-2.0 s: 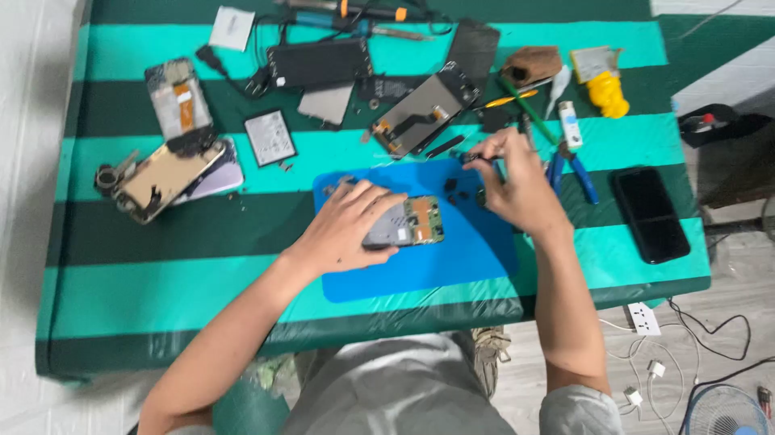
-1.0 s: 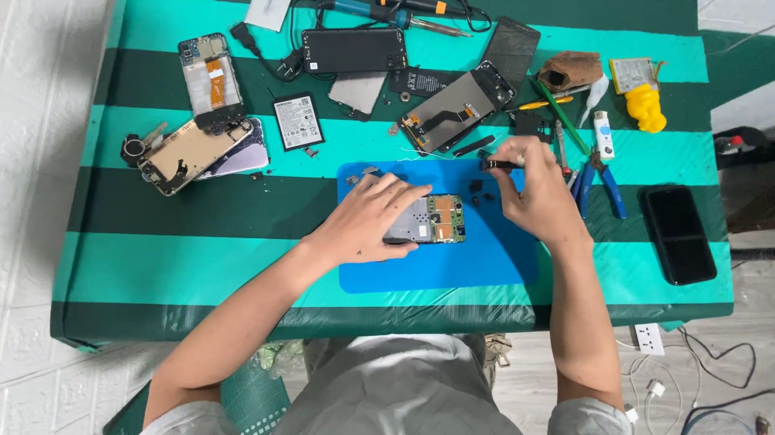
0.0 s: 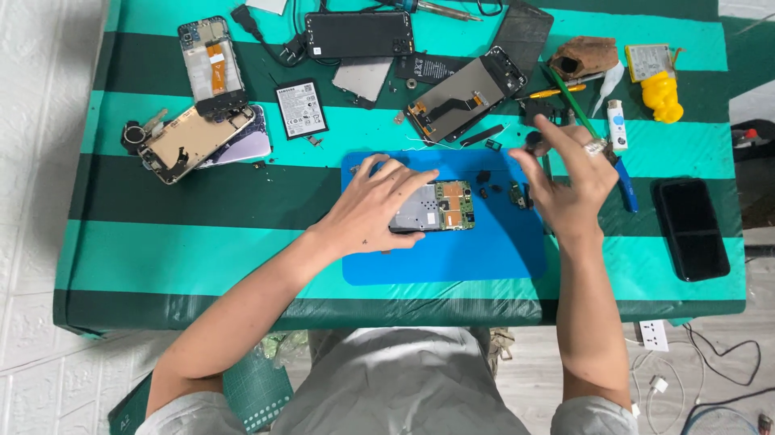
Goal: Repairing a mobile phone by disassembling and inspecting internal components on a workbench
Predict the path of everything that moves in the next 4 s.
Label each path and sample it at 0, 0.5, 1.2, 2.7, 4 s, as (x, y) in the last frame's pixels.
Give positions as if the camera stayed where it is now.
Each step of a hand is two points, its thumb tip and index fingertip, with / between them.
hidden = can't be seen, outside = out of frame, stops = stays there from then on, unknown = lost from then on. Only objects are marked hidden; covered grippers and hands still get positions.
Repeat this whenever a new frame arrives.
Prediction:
black precision screwdriver: (535, 144) (502, 160) (483, 156) (535, 136) (535, 136)
black smartphone in a case: (690, 227) (690, 227) (690, 227) (690, 227) (388, 172)
left hand: (419, 234)/(435, 176) (418, 236)/(435, 176) (417, 235)/(435, 179) (421, 237)/(434, 179) (403, 219)/(396, 115)
right hand: (512, 147)/(533, 118) (487, 155)/(517, 141) (477, 167)/(490, 131) (625, 156)/(648, 123) (416, 205)/(451, 140)

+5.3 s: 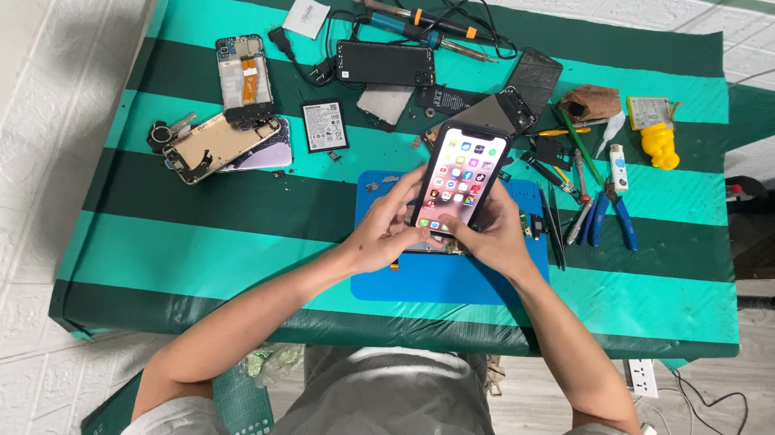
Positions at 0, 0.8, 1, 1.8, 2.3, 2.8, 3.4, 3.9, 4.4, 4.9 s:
black smartphone in a case: (460, 179) (462, 180) (464, 180) (458, 182) (458, 182) (461, 181) (468, 188) stops
left hand: (426, 232)/(435, 165) (428, 235)/(437, 169) (436, 239)/(444, 169) (435, 242)/(439, 168) (418, 241)/(439, 169) (411, 246)/(439, 172) (421, 250)/(448, 180) (428, 249)/(444, 177) (430, 256)/(451, 180) (430, 257)/(450, 177)
right hand: (446, 217)/(461, 174) (474, 197)/(459, 181) (477, 208)/(475, 153) (457, 222)/(455, 179) (467, 205)/(453, 184) (447, 214)/(459, 183) (473, 193)/(466, 196) (483, 197)/(472, 189) (499, 181)/(497, 224) (509, 195)/(476, 207)

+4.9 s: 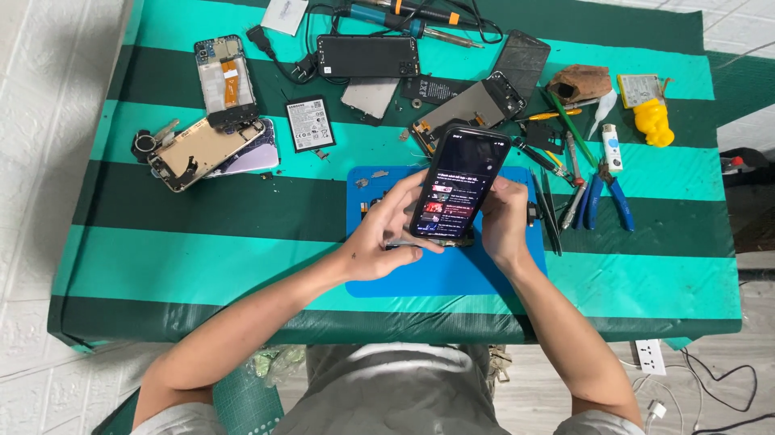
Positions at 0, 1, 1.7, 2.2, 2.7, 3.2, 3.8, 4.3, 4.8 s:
black smartphone in a case: (460, 184) (722, 218) outside (750, 212) (681, 206) (675, 206) (721, 198) (698, 197) (667, 203)
left hand: (421, 251)/(436, 169) (441, 245)/(460, 197) (442, 256)/(459, 199) (434, 242)/(448, 186) (422, 219)/(432, 172) (423, 222)/(434, 176) (429, 229)/(440, 185) (427, 229)/(441, 185) (426, 254)/(431, 190)
right hand: (500, 183)/(468, 197) (674, 241)/(723, 199) outside (722, 192)/outside (642, 184)/(697, 171) (640, 183)/(694, 169) (696, 153)/(669, 180) (661, 172)/(709, 159) (639, 186)/(690, 168)

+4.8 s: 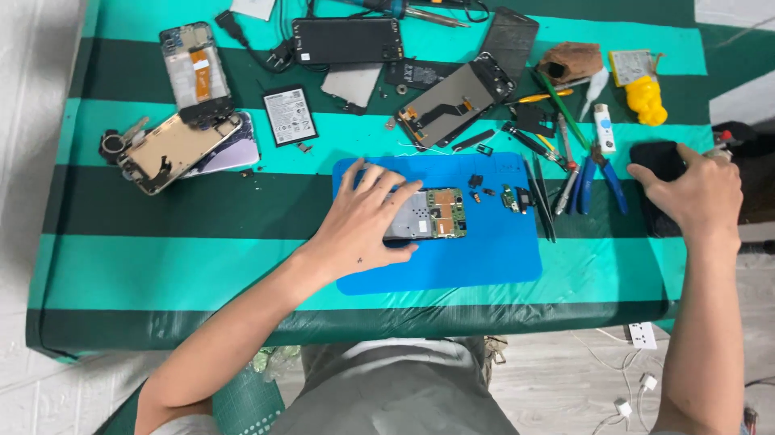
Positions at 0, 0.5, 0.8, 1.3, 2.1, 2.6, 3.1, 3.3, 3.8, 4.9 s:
opened phone chassis with grey midframe: (412, 214) (412, 214) (411, 217) (412, 212) (405, 188) (415, 199) stops
green motherboard with copper shield: (447, 213) (447, 213) (447, 213) (444, 205) (437, 167) (449, 180) (446, 183) (446, 185) (445, 173) (448, 180)
left hand: (417, 248)/(420, 183) (415, 248)/(415, 183) (417, 245)/(417, 181) (408, 243)/(422, 189) (410, 211)/(404, 153) (413, 220)/(422, 168) (411, 220)/(423, 170) (414, 223)/(423, 170) (411, 215)/(412, 163) (416, 213)/(422, 170)
right hand: (631, 168)/(682, 148) (636, 130)/(652, 117) (481, 203)/(470, 180) (461, 238)/(457, 178) (496, 189)/(483, 170) (472, 193)/(467, 177) (470, 199)/(468, 179) (473, 197)/(468, 179) (471, 196)/(472, 184) (460, 201)/(475, 195)

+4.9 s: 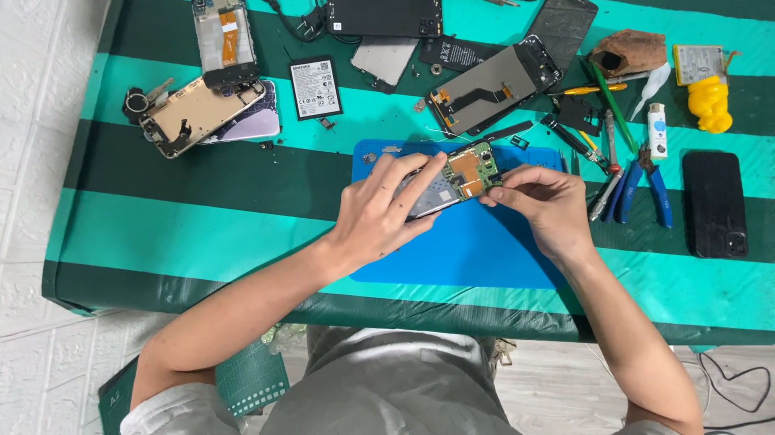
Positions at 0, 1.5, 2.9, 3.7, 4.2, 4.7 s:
opened phone chassis with grey midframe: (438, 187) (459, 195) (461, 205) (441, 198) stops
green motherboard with copper shield: (473, 170) (489, 187) (493, 189) (479, 187) (479, 190) (475, 196)
left hand: (435, 202)/(446, 156) (425, 198)/(466, 185) (450, 218)/(471, 180) (434, 219)/(452, 164) (431, 217)/(454, 167) (426, 220)/(457, 174)
right hand: (484, 194)/(501, 190) (486, 195)/(510, 182) (465, 197)/(514, 185) (511, 190)/(500, 168) (522, 189)/(507, 161) (516, 185)/(501, 163)

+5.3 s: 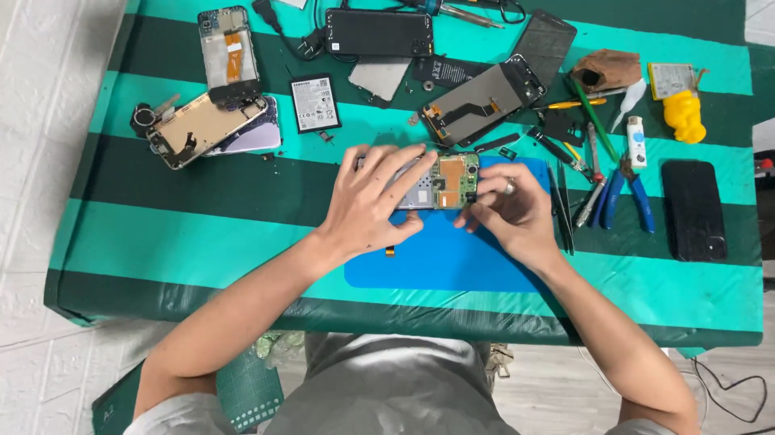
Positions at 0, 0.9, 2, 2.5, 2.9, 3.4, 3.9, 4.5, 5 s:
opened phone chassis with grey midframe: (419, 182) (430, 199) (457, 207) (475, 223) (468, 232) (462, 232) (464, 231) (479, 224) (488, 209)
green motherboard with copper shield: (457, 181) (472, 191) (491, 196) (485, 223) (472, 235) (462, 241) (467, 229) (461, 221) (453, 215)
left hand: (407, 206)/(439, 155) (428, 218)/(437, 177) (450, 246)/(437, 148) (457, 264)/(482, 190) (457, 265)/(484, 204) (447, 265)/(484, 215) (450, 264)/(472, 240) (461, 249)/(477, 201) (451, 243)/(456, 179)
right hand: (473, 208)/(480, 173) (489, 226)/(485, 193) (471, 240)/(502, 182) (459, 247)/(493, 179) (460, 247)/(477, 192) (460, 241)/(463, 202) (446, 243)/(465, 200) (457, 246)/(489, 189) (475, 241)/(516, 168)

